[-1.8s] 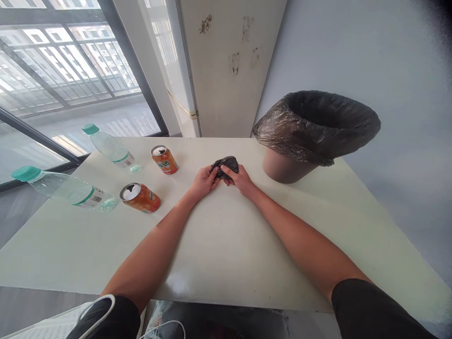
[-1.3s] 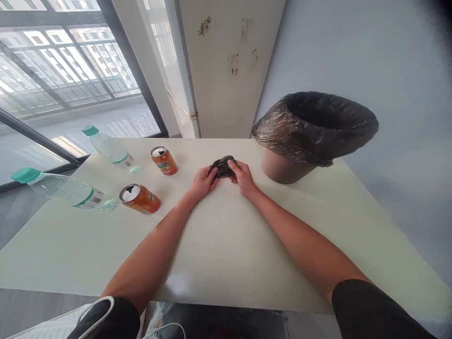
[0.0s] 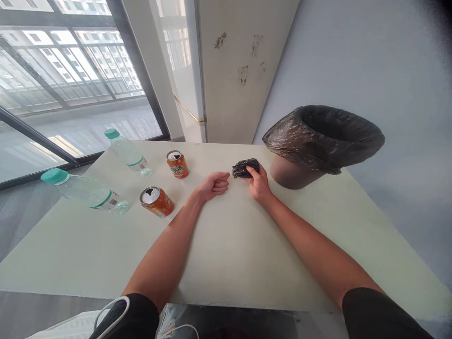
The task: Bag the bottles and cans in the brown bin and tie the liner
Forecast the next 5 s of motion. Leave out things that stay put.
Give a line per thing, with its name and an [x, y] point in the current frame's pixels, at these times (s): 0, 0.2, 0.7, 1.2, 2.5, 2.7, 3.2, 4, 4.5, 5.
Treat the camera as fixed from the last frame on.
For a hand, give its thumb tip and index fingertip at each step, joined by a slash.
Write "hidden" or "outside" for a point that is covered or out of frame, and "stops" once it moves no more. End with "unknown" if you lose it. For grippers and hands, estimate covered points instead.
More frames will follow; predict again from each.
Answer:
crumpled black plastic bag: [245, 169] [246, 170] [285, 188] [355, 241] [369, 243] [363, 242] [356, 239] stops
left hand: [229, 174]/[218, 181] [234, 196]/[221, 193] [233, 199]/[222, 193] [237, 197]/[224, 193] [237, 193]/[220, 194] [239, 194]/[220, 195] [240, 195]/[223, 198] [235, 203]/[223, 202] [230, 206]/[221, 199] [228, 207]/[221, 200]
right hand: [247, 165]/[249, 163] [245, 165]/[247, 163] [285, 185]/[277, 179] [318, 243]/[327, 220] [348, 239]/[348, 239] [348, 239]/[351, 249] [342, 247]/[354, 276] [344, 252]/[366, 282] [335, 251]/[354, 281] [380, 136]/outside

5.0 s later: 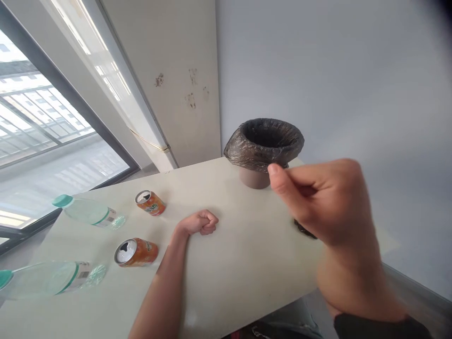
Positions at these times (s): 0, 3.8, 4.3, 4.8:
brown bin: [262, 153] hidden [239, 196] hidden
black bin liner: [264, 144] hidden [239, 194] hidden

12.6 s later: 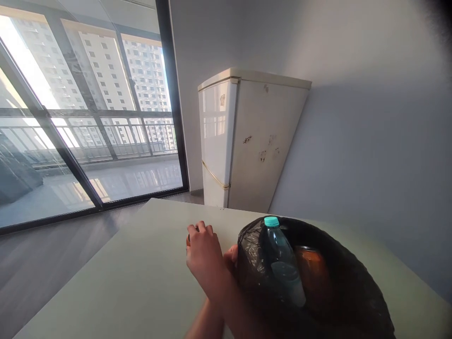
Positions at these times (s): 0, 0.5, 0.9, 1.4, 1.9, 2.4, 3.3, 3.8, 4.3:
brown bin: hidden hidden hidden [309, 288] [294, 316] stops
black bin liner: hidden hidden hidden [291, 280] [284, 273] [265, 278] [293, 282] [255, 263] [261, 263]
orange soda can: [192, 239] [247, 252] [385, 284] [386, 299] [322, 311] stops

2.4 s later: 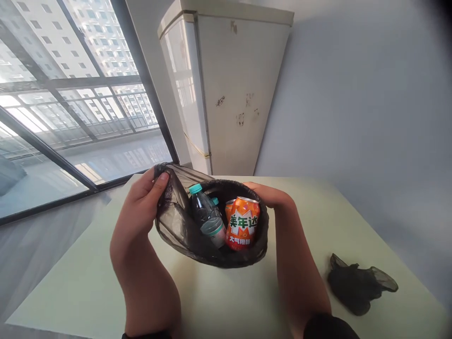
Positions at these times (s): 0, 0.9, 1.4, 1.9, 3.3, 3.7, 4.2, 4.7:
black bin liner: [212, 220] [219, 218] [209, 212] [207, 211] [223, 221] [223, 216] [224, 218] [228, 225]
left hand: [171, 174]/[175, 176] [116, 184]/[111, 182] [126, 191]/[124, 180] [166, 228]/[167, 186] [145, 162]/[158, 173] [167, 169]/[173, 182] [140, 162]/[153, 182] [195, 183]/[204, 183]
right hand: [237, 198]/[231, 199] [325, 160]/[341, 150] [307, 169]/[312, 163] [301, 211]/[299, 196] [311, 150]/[296, 158] [295, 155]/[275, 162] [283, 160]/[274, 162] [265, 177]/[250, 181]

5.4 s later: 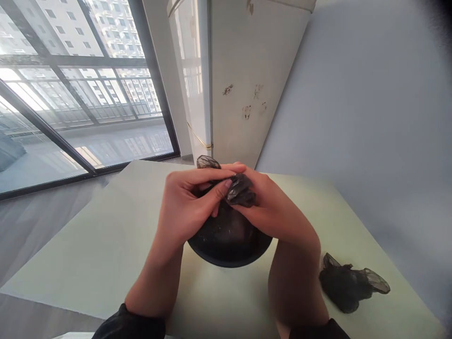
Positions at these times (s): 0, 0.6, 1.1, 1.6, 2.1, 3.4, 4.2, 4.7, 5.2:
left hand: [235, 183]/[239, 179] [239, 190]/[240, 168] [234, 188]/[247, 184] [232, 181]/[232, 201] [228, 176]/[232, 176] [236, 187]/[233, 161] [241, 193]/[245, 194] [252, 204]/[251, 170] [235, 184]/[249, 184]
right hand: [224, 199]/[215, 186] [245, 168]/[247, 169] [248, 173]/[256, 167] [229, 202]/[229, 196] [255, 183]/[257, 194] [244, 183]/[240, 180] [233, 205]/[228, 197] [245, 181]/[244, 183] [247, 190]/[245, 171]

